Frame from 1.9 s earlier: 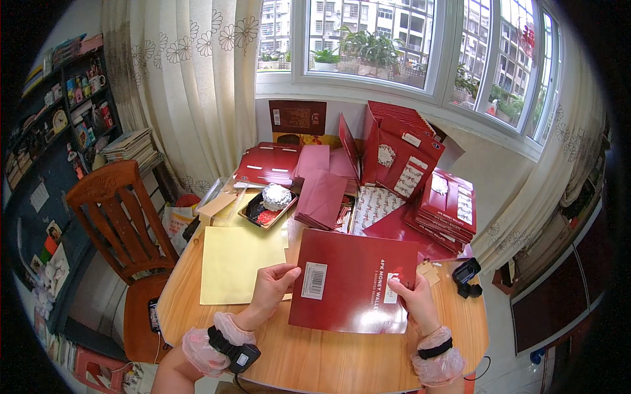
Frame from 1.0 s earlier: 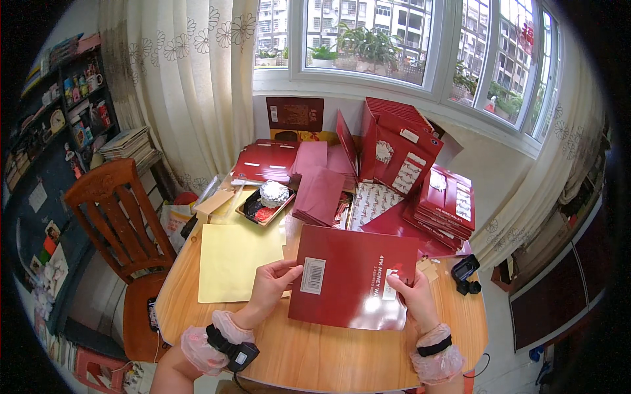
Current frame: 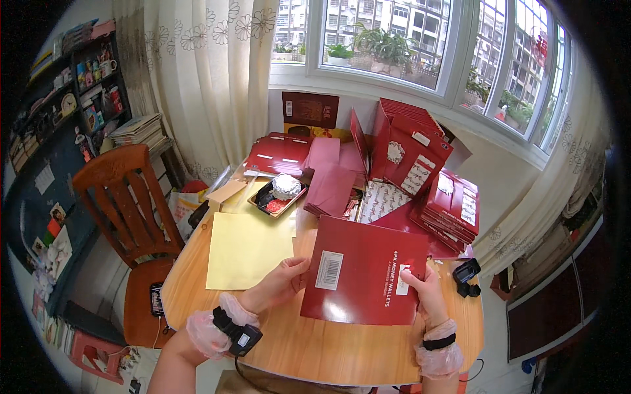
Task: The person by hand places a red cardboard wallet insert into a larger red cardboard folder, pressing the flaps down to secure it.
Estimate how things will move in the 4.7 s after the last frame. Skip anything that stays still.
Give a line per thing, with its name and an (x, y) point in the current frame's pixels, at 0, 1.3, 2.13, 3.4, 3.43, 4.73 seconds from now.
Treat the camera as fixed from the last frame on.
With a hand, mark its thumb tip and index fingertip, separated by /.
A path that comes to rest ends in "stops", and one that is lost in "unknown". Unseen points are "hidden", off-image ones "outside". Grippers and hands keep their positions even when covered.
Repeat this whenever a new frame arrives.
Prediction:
left hand: (307, 256)/(320, 259) (307, 254)/(311, 250) (308, 256)/(310, 250) (310, 261)/(313, 250) (309, 260)/(312, 251) (303, 254)/(307, 250)

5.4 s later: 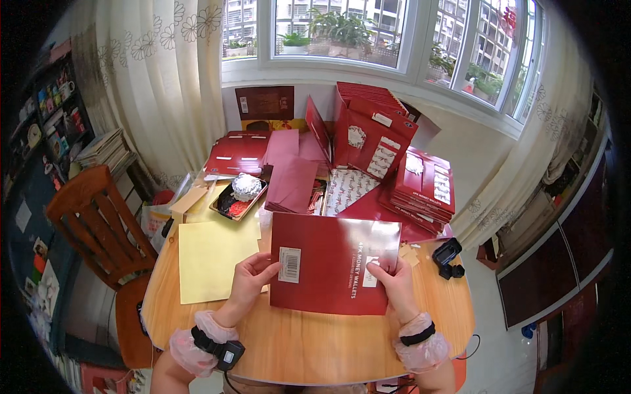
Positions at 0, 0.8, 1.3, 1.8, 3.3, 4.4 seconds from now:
red cardboard money wallet folder: (334, 265) (335, 255) (353, 246) (350, 252) (322, 292) (323, 300)
left hand: (275, 260)/(277, 255) (286, 292)/(302, 287) (293, 281)/(279, 240) (289, 279)/(288, 253) (289, 281)/(301, 279) (284, 280)/(307, 286)
right hand: (370, 262)/(371, 253) (416, 238)/(403, 227) (409, 243)/(418, 228) (406, 243)/(412, 230) (369, 272)/(368, 242) (330, 318)/(334, 276)

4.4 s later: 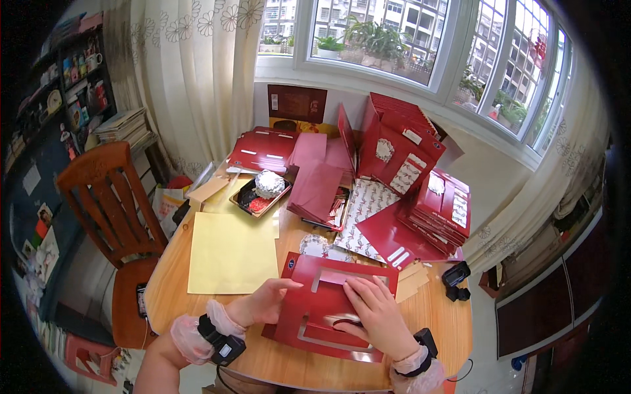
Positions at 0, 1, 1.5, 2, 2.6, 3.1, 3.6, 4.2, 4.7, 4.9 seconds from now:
red cardboard money wallet folder: (333, 306) (330, 302) (331, 302) (330, 303) (327, 305) (334, 312) (328, 319) (322, 323) stops
left hand: (298, 283)/(319, 290) (294, 290)/(317, 286) (290, 293)/(316, 296) (298, 291)/(318, 291) (297, 286)/(315, 283) (306, 280)/(319, 279) (322, 324)/(344, 294) (320, 331)/(327, 313) (314, 330)/(326, 313) (312, 330)/(324, 316)
right hand: (338, 325)/(348, 284) (339, 321)/(347, 286) (337, 320)/(345, 290) (336, 321)/(346, 294) (335, 322)/(343, 295) (343, 321)/(352, 300) (336, 328)/(342, 307) (348, 334)/(350, 315) (346, 332)/(345, 315) (347, 335)/(341, 318)

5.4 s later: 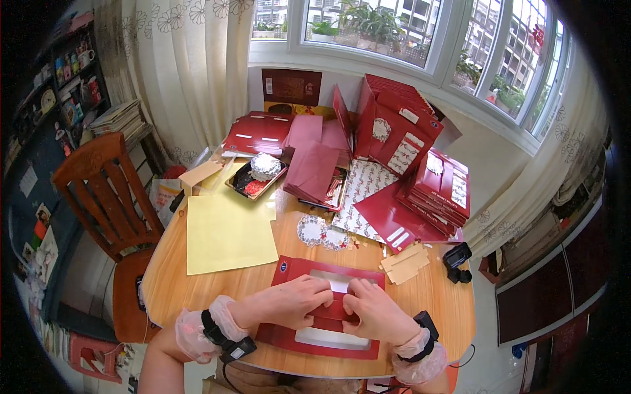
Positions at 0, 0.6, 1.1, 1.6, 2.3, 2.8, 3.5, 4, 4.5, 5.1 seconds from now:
red cardboard money wallet folder: (322, 306) (323, 308) (322, 310) (323, 311) (323, 310) (320, 309) (321, 308) (330, 313) (353, 281) (351, 275)
left hand: (310, 313)/(324, 303) (324, 316)/(324, 305) (323, 320)/(322, 310) (324, 319)/(325, 305) (324, 320)/(323, 307) (321, 318)/(319, 306) (312, 314)/(318, 303) (320, 292)/(323, 278) (312, 258)/(300, 234) (314, 269)/(310, 238)
right hand: (346, 319)/(355, 308) (341, 326)/(351, 316) (340, 330)/(349, 320) (332, 328)/(335, 321) (361, 328)/(361, 326) (339, 320)/(336, 317) (333, 321)/(335, 315) (337, 324)/(343, 302) (350, 291)/(372, 285) (346, 290)/(367, 286)

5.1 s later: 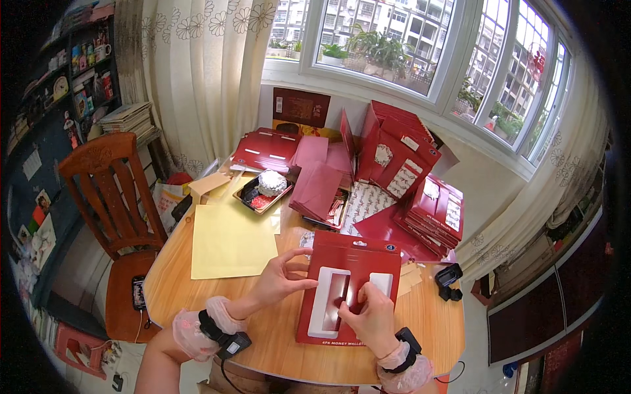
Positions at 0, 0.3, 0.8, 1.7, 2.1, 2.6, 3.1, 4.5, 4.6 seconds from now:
red cardboard money wallet folder: (349, 289) (341, 292) (342, 298) (334, 301) (337, 312) (345, 321) (348, 322) (338, 315) (338, 315)
left hand: (315, 281)/(313, 253) (304, 276)/(303, 256) (303, 274)/(300, 258) (306, 275)/(299, 260) (315, 285)/(314, 270) (325, 295)/(326, 278) (328, 299)/(329, 281) (319, 285)/(318, 277) (319, 285)/(318, 277)
right hand: (343, 302)/(363, 299) (358, 293)/(377, 283) (378, 275)/(389, 264) (370, 285)/(382, 274) (364, 295)/(358, 269) (339, 297)/(345, 272) (340, 299)/(346, 279) (363, 302)/(366, 281) (363, 303)/(366, 283)

